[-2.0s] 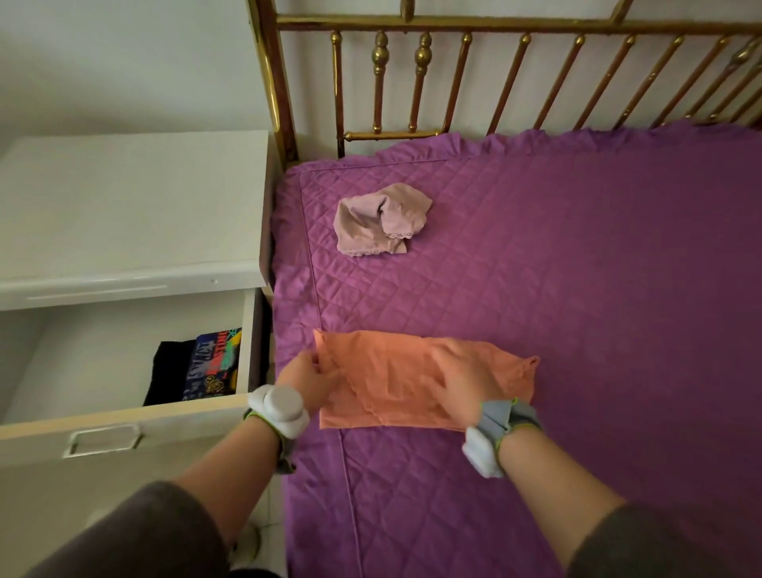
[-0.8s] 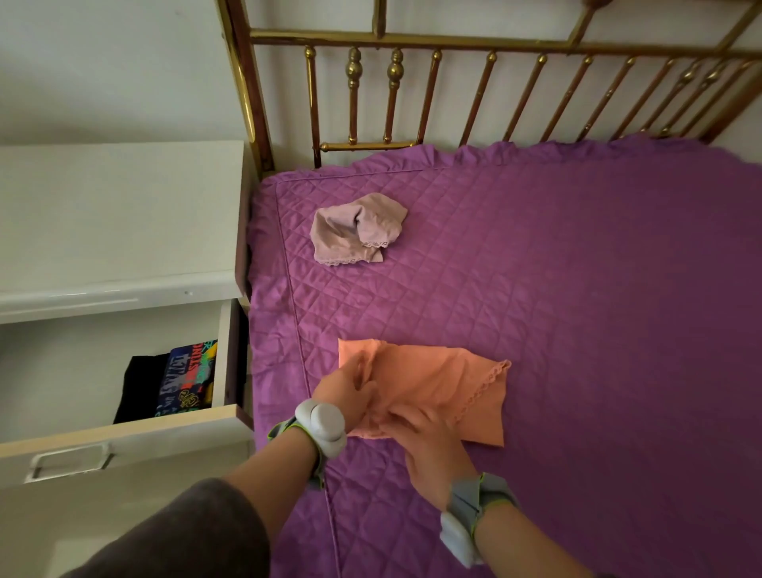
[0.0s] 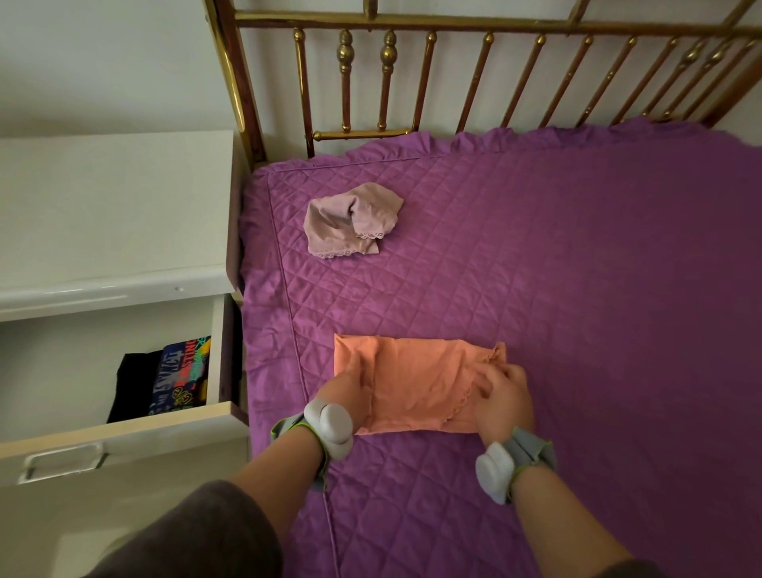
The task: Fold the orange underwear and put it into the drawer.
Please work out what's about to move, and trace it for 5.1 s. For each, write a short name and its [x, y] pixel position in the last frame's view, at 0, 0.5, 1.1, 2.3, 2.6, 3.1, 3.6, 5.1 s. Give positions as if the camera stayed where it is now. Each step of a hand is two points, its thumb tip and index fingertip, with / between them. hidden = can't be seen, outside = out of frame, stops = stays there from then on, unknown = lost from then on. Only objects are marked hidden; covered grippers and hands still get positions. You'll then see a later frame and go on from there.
orange underwear: [417, 384] [392, 380] [395, 378] [372, 374] [368, 388] [388, 397] [386, 403] [377, 405]
left hand: [363, 383]/[358, 374] [378, 395]/[356, 344] [377, 380]/[379, 357] [335, 349]/[338, 343] [343, 368]/[349, 359] [358, 418]/[369, 406] [360, 422]/[370, 377] [367, 430]/[348, 421]
right hand: [480, 390]/[470, 366] [407, 401]/[406, 360] [409, 398]/[399, 357] [368, 422]/[362, 415] [396, 354]/[386, 358] [415, 380]/[413, 362] [416, 398]/[420, 398] [399, 392]/[407, 391]

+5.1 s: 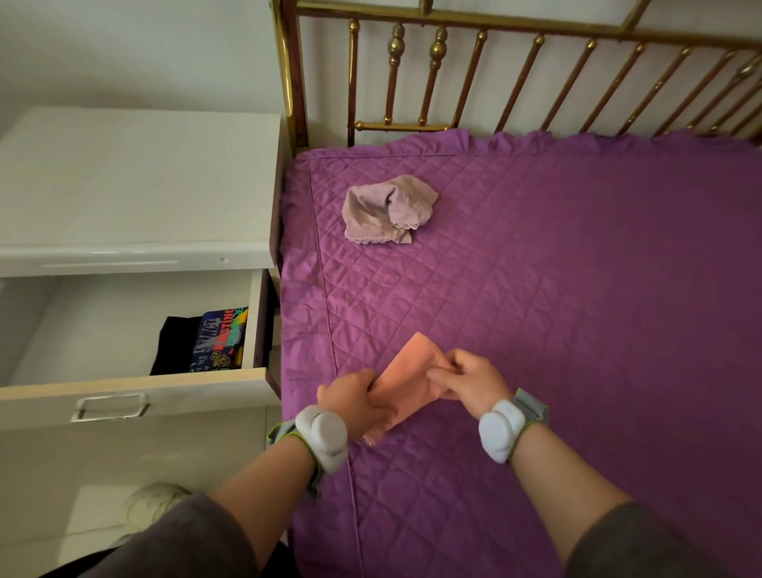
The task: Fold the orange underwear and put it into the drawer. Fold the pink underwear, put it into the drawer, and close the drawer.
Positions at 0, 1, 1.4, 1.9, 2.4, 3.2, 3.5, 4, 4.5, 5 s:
orange underwear: [405, 383] [140, 316] [153, 337] [165, 342] [173, 340] stops
left hand: [392, 405]/[374, 396] [146, 334]/[146, 328] [162, 372]/[154, 358] [149, 381]/[150, 375] [146, 374]/[141, 361] [286, 303]/[279, 290] [358, 341]/[353, 313] [359, 328]/[337, 277] [352, 328]/[338, 280] [390, 295]/[339, 229]
right hand: [425, 374]/[433, 374] [171, 286]/[178, 286] [175, 310]/[183, 306] [187, 314]/[195, 313] [184, 308]/[191, 296] [339, 283]/[338, 286] [414, 289]/[416, 289] [403, 249]/[404, 254] [405, 211]/[406, 209] [437, 154]/[417, 141]

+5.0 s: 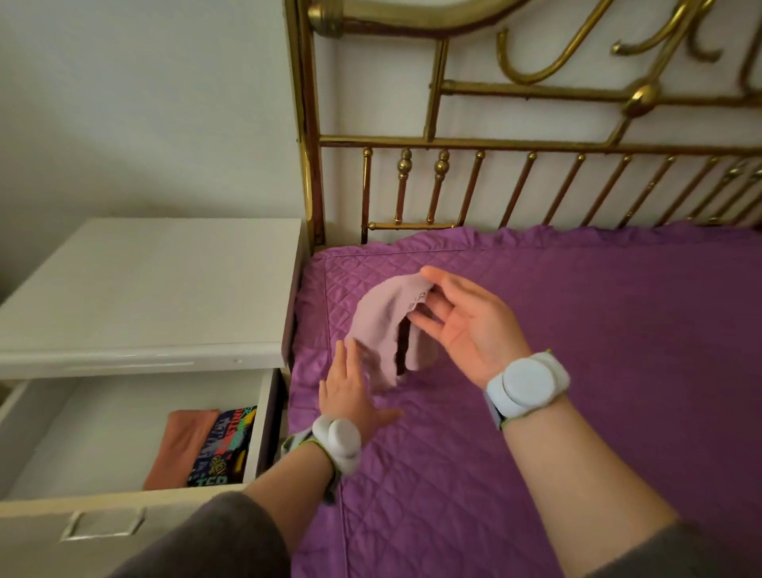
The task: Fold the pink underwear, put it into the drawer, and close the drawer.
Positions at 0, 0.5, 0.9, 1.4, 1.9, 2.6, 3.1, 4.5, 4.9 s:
pink underwear: [391, 328] [432, 398] [417, 416] [403, 414] [399, 443] [405, 416] [442, 323] [416, 483] [417, 480]
left hand: [400, 407]/[350, 337] [391, 407]/[393, 412] [371, 438]/[361, 423] [428, 445]/[422, 440] [407, 445]/[406, 463] [288, 392]/[304, 381] [301, 284]/[325, 259] [339, 422]/[335, 429] [341, 485]/[304, 493]
right hand: [442, 282]/[422, 272] [464, 308]/[453, 279] [479, 433]/[480, 440] [422, 499]/[407, 468] [434, 460]/[425, 431] [550, 387]/[532, 366] [583, 324]/[553, 294] [524, 470]/[533, 454] [501, 504]/[504, 524]

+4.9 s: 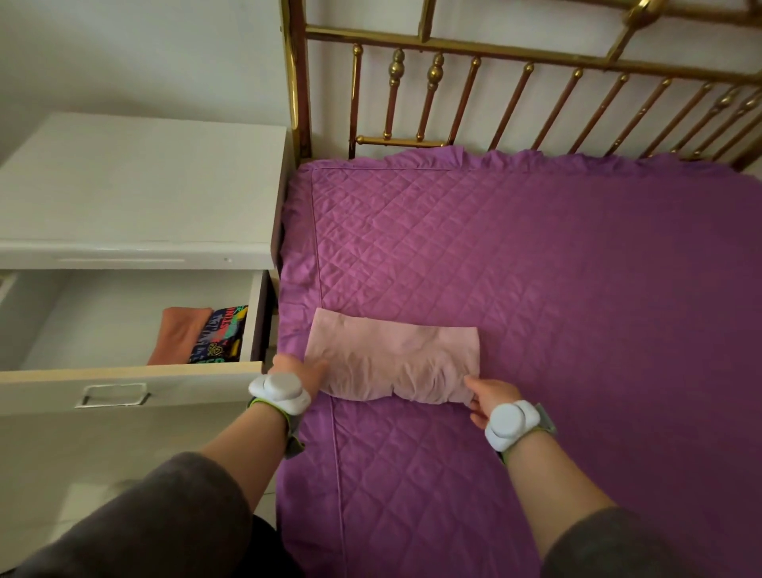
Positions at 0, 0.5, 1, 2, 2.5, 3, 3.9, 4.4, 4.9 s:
pink underwear: [393, 359] [394, 367] [391, 383] [388, 378] [386, 378] [393, 366] [399, 376] [399, 375] [417, 373]
left hand: [326, 362]/[293, 371] [310, 374]/[305, 388] [312, 361]/[328, 355] [361, 373]/[346, 334] [366, 388]/[350, 337] [356, 376]/[360, 374] [329, 329]/[321, 312] [334, 361]/[313, 366] [360, 368]/[358, 327]
right hand: [463, 379]/[464, 393] [477, 385]/[478, 393] [466, 386]/[459, 373] [415, 387]/[435, 354] [413, 389]/[433, 353] [422, 410]/[406, 377] [460, 339]/[461, 333] [366, 394]/[358, 360] [382, 394]/[373, 365]

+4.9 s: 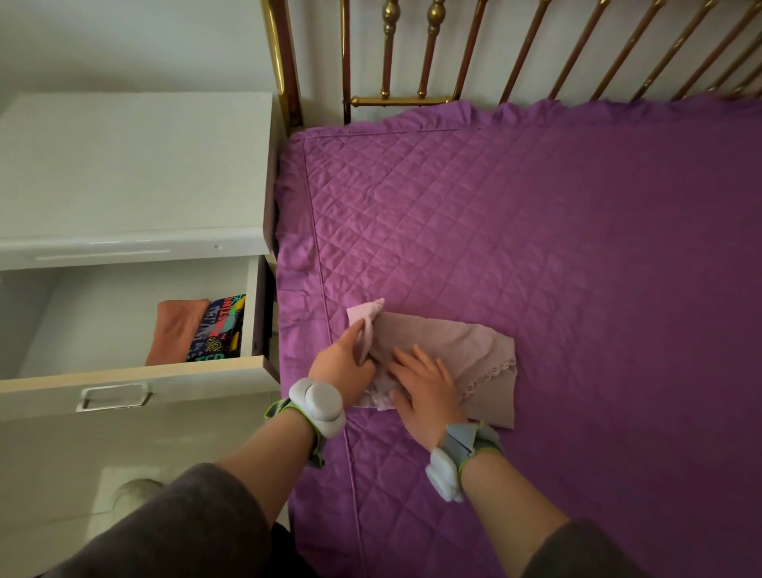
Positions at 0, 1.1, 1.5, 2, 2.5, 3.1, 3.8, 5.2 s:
pink underwear: [431, 361] [440, 366] [422, 363] [403, 359] [402, 362] [424, 361] [441, 357] [180, 319]
left hand: [368, 358]/[364, 313] [388, 384]/[378, 323] [387, 381]/[379, 324] [378, 384]/[360, 333] [383, 381]/[361, 364] [426, 391]/[426, 353] [443, 384]/[410, 360] [288, 350]/[284, 336]
right hand: [394, 384]/[383, 353] [485, 359]/[521, 349] [469, 343]/[478, 337] [432, 346]/[433, 327] [417, 386]/[413, 337] [421, 318]/[420, 334] [466, 332]/[468, 352] [282, 267]/[302, 286]

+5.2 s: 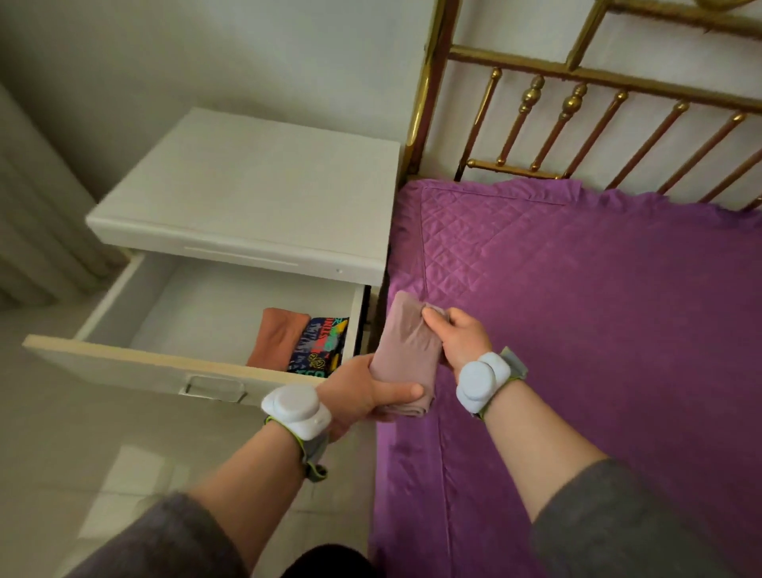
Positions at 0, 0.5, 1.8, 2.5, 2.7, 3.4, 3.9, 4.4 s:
pink underwear: [407, 352] [247, 291] [220, 321] [218, 313] [215, 293] [215, 293] hidden hidden
white nightstand drawer: [212, 374] [212, 374] [212, 374] [212, 374] [212, 374] [223, 351] [243, 300] [258, 283]
left hand: [425, 392]/[413, 375] [281, 326]/[270, 323] [212, 351]/[209, 352] [234, 357]/[233, 360] [240, 356]/[240, 357] [248, 345]/[262, 333] [270, 294]/[260, 225] [278, 271]/[272, 211]
right hand: [419, 307]/[434, 330] [285, 280]/[296, 295] [248, 314]/[264, 308] [249, 332]/[255, 331] [261, 338]/[264, 336] [296, 361]/[295, 334] [308, 309]/[304, 234] [322, 266]/[309, 224]

